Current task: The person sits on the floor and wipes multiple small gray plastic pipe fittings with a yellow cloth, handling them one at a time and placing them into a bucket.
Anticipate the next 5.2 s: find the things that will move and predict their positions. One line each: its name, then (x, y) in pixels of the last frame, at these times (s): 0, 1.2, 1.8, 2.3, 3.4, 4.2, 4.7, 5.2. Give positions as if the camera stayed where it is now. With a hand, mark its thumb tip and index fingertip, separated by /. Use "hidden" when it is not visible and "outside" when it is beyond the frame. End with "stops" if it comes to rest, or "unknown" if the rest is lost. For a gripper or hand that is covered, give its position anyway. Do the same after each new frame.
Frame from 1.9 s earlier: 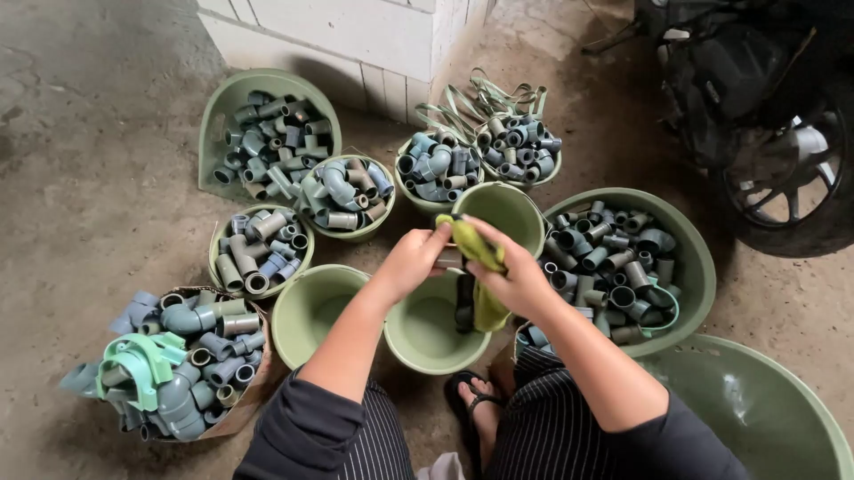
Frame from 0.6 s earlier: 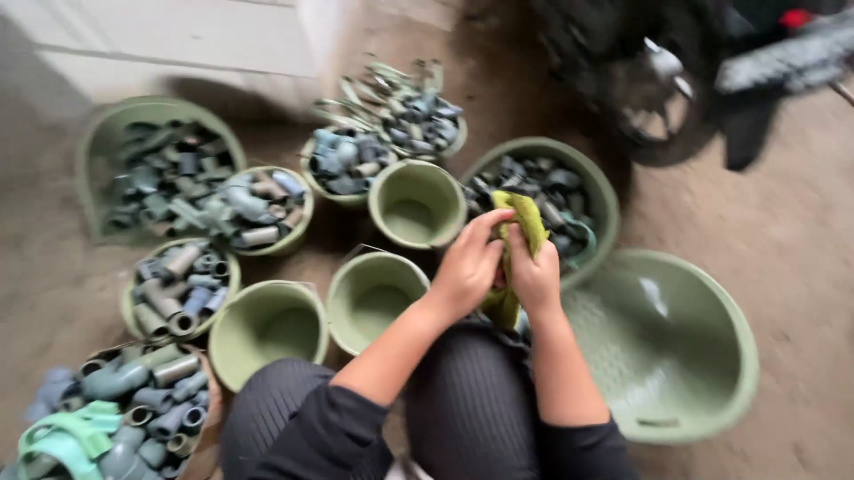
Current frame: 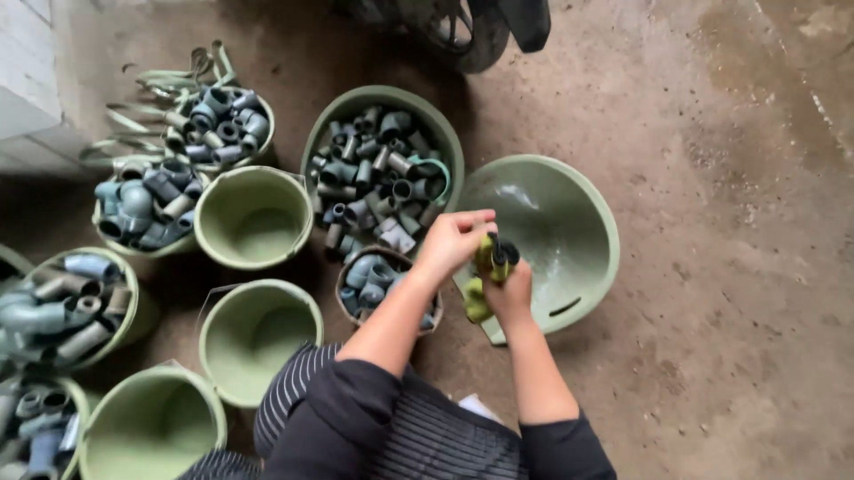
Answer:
yellow cloth with dark backing: (486, 273) (461, 210) (452, 226) (516, 235) (498, 271) (497, 286) (340, 259) (225, 301)
empty green plastic scoop basin: (540, 247) (532, 246) (527, 278) (523, 266) stops
left hand: (495, 228)/(497, 216) (437, 171)/(435, 171) (434, 183)/(432, 187) (503, 216)/(505, 213) (501, 231)/(490, 234) (501, 243)/(486, 258) (305, 244)/(305, 250) (168, 319)/(180, 335)
right hand: (484, 268)/(490, 258) (545, 314)/(573, 334) (551, 349)/(585, 358) (496, 263)/(541, 232) (515, 214)/(502, 219) (499, 263)/(520, 248) (321, 194)/(310, 213) (183, 303)/(188, 285)

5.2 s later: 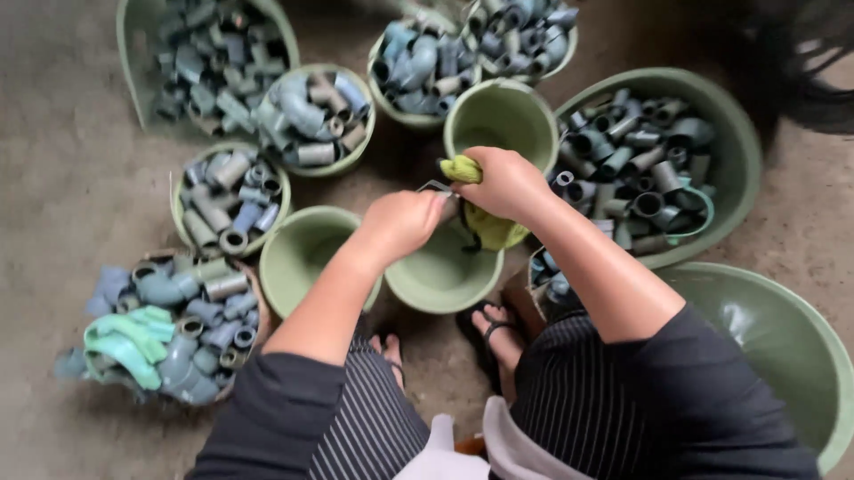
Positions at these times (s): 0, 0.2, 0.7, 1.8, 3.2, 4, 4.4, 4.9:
yellow cloth with dark backing: (486, 213) (486, 215) (515, 211) (568, 194) (451, 252) (460, 221) (461, 258) (454, 246)
small gray-beige pipe fitting: (447, 203) (441, 227) (455, 273) stops
blue-gray pipe elbow: hidden hidden hidden hidden (408, 246) (424, 182) (452, 204) (424, 206)
left hand: (443, 200)/(429, 215) (431, 210)/(415, 227) (429, 245)/(412, 220) (533, 290)/(515, 279) (397, 235)/(402, 245) (438, 184)/(433, 169) (456, 229)/(447, 186) (399, 219)/(435, 165)
right hand: (455, 191)/(463, 177) (484, 211)/(484, 192) (495, 200)/(506, 183) (567, 212)/(568, 152) (444, 286)/(425, 218) (433, 211)/(450, 160) (449, 244)/(459, 198) (416, 242)/(435, 165)

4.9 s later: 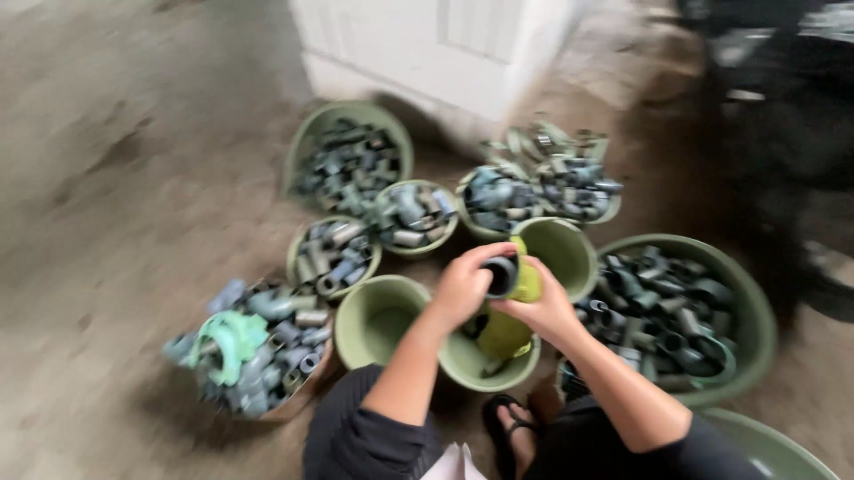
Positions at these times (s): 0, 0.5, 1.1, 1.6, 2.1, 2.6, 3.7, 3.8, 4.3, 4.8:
yellow cloth with dark backing: (512, 313) (538, 308) (512, 297) (532, 269) (527, 274) (526, 277) (521, 294) (525, 274) (521, 304) (528, 335)
blue-gray pipe elbow: (499, 276) (508, 273) (505, 241) (492, 247) (514, 263) (511, 251) (519, 258) (511, 254) (495, 302) (507, 266)
left hand: (483, 279)/(515, 248) (488, 278)/(517, 247) (487, 246)/(498, 225) (496, 242)/(491, 233) (503, 240)/(512, 237) (497, 234)/(522, 233) (494, 237)/(518, 233) (496, 236)/(511, 232) (508, 255)/(514, 242) (497, 243)/(498, 237)
right hand: (486, 303)/(509, 254) (527, 270)/(527, 258) (517, 250)/(513, 249) (529, 265)/(562, 241) (554, 234)/(550, 226) (544, 241)/(531, 249) (551, 242)/(534, 247) (520, 262)/(525, 246) (519, 306)/(521, 296) (504, 274)/(519, 284)

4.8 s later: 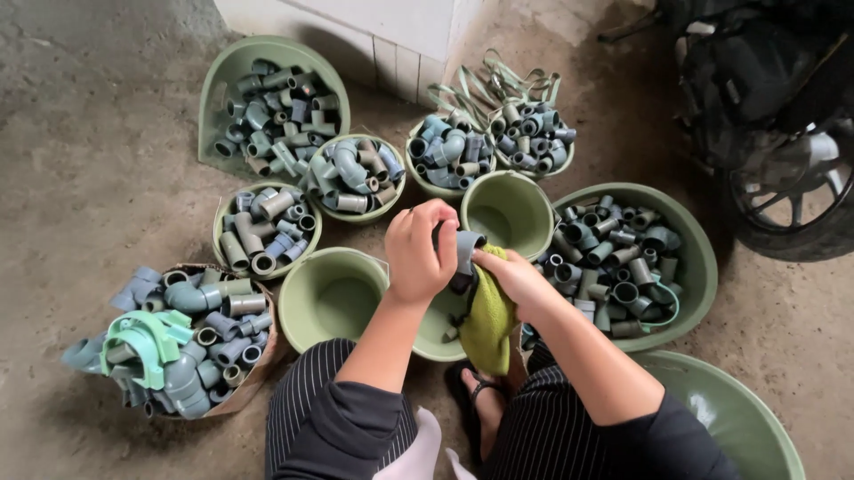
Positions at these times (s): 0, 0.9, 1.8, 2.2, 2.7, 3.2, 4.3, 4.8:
yellow cloth with dark backing: (487, 313) (468, 296) (517, 256) (544, 270) (465, 253) (479, 250) (495, 248) (501, 259)
blue-gray pipe elbow: (460, 249) (438, 231) (464, 223) (481, 232) hidden hidden (476, 217) (488, 250)
left hand: (448, 222)/(448, 214) (378, 201)/(410, 212) (460, 206)/(472, 216) (484, 216)/(487, 219) (468, 215)/(487, 219) (485, 224)/(480, 207) (473, 219)/(470, 207) (510, 272)/(503, 223)
right hand: (458, 250)/(475, 255) (472, 239)/(455, 247) (529, 210)/(547, 181) (554, 210)/(549, 187) (492, 236)/(471, 212) (480, 238)/(501, 204) (509, 206)/(503, 214) (524, 219)/(507, 245)

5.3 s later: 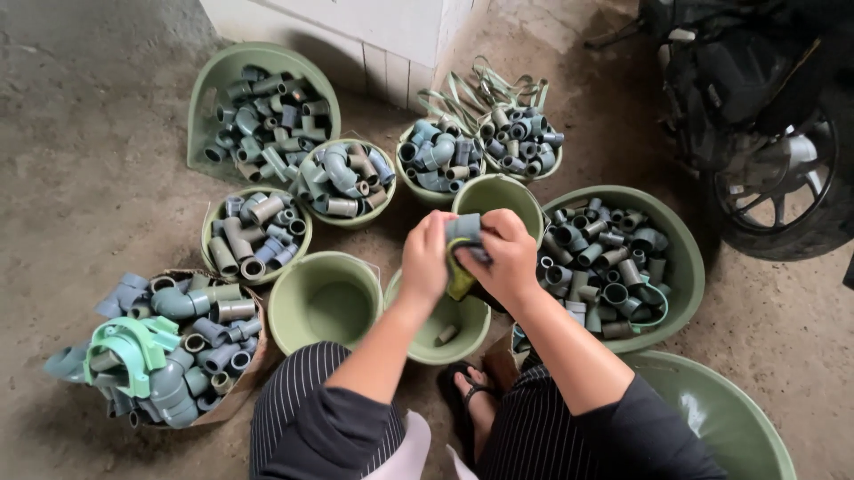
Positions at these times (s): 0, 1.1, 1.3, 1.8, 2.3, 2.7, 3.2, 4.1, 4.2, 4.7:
yellow cloth with dark backing: (463, 271) (461, 275) (463, 297) (472, 252) (465, 299) (500, 260) (478, 246) (486, 295) (481, 296) (477, 315)
blue-gray pipe elbow: (463, 232) (457, 228) (470, 238) (453, 215) (461, 226) (480, 270) (452, 261) (475, 247) (471, 252) (456, 270)
left hand: (439, 216)/(459, 219) (457, 232)/(450, 210) (482, 268)/(468, 230) (429, 207)/(440, 218) (476, 255)/(452, 204) (470, 286)/(487, 250) (455, 235)/(463, 212) (504, 283)/(488, 227) (501, 285)/(490, 230) (460, 245)/(458, 225)
right hand: (461, 243)/(477, 244) (453, 258)/(460, 241) (471, 238)/(467, 253) (470, 248)/(481, 242) (477, 249)/(480, 253) (487, 222)/(481, 233) (484, 247)/(474, 215) (498, 249)/(496, 218) (504, 256)/(496, 223) (484, 253)/(464, 239)

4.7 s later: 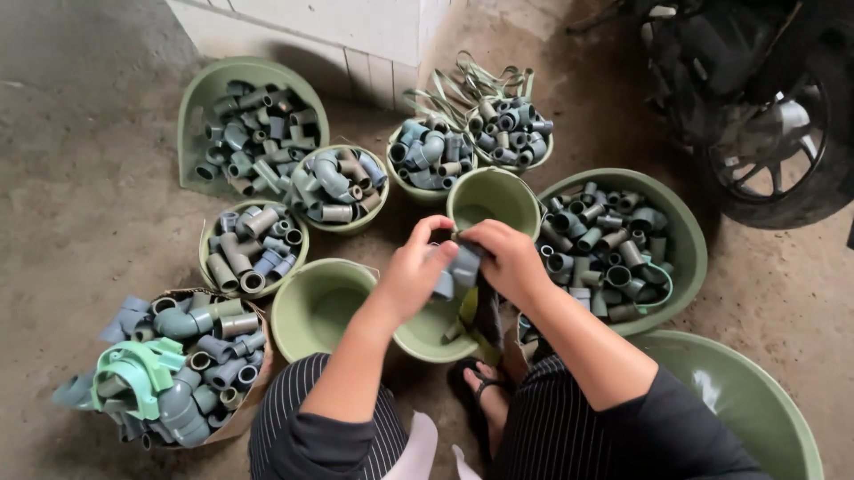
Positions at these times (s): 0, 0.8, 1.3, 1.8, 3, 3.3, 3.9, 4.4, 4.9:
yellow cloth with dark backing: (478, 313) (476, 262) (442, 314) (494, 245) (485, 257) (481, 220) (561, 225) (587, 226) (600, 226)
blue-gray pipe elbow: (455, 269) (471, 226) (451, 264) (463, 231) (451, 226) (475, 249) (469, 295) stops
left hand: (454, 244)/(452, 224) (443, 244)/(463, 209) (438, 229)/(468, 252) (435, 207)/(474, 214) (431, 214)/(458, 196) (454, 228)/(435, 195) (456, 273)/(446, 275) (500, 336)/(492, 323) (549, 338)/(528, 337)
right hand: (480, 250)/(459, 238) (464, 244)/(476, 219) (460, 296)/(468, 272) (485, 225)/(492, 198) (505, 207)/(488, 221) (505, 201)/(483, 218) (583, 198)/(548, 218) (609, 202)/(580, 212) (616, 198)/(595, 199)

